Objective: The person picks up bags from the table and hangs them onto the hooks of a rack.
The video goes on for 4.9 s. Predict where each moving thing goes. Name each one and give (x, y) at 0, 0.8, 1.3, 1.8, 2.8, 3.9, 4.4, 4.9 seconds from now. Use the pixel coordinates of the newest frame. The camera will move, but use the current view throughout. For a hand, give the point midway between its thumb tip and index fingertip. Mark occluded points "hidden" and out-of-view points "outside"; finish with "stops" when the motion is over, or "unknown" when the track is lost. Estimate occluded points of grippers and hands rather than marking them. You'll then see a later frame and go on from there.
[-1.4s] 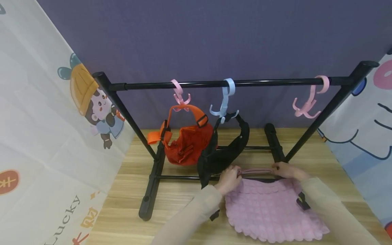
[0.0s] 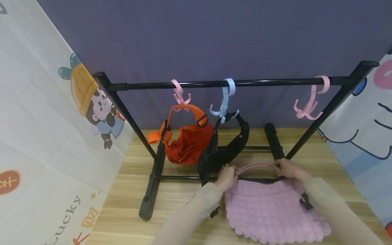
pink quilted handbag: (274, 210) (275, 211) (277, 212) (278, 210) (277, 195) (284, 183) (287, 178) (290, 173)
left hand: (238, 176) (239, 175) (242, 176) (244, 173) (248, 168) (258, 160) (265, 153) (269, 141)
right hand: (279, 171) (279, 166) (282, 162) (285, 159) (294, 150) (312, 140) (323, 133) (332, 127)

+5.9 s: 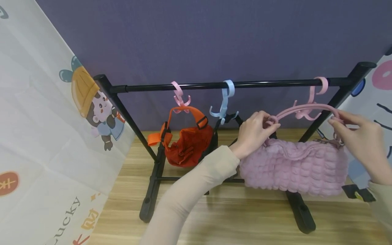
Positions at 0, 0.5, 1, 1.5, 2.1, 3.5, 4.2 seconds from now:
pink quilted handbag: (294, 165) (294, 163) (293, 164) (292, 166) (290, 167) (288, 165) (286, 165)
left hand: (278, 123) (279, 120) (278, 121) (278, 124) (277, 127) (276, 136) (273, 134)
right hand: (340, 116) (337, 115) (334, 117) (333, 120) (331, 122) (317, 124) (317, 124)

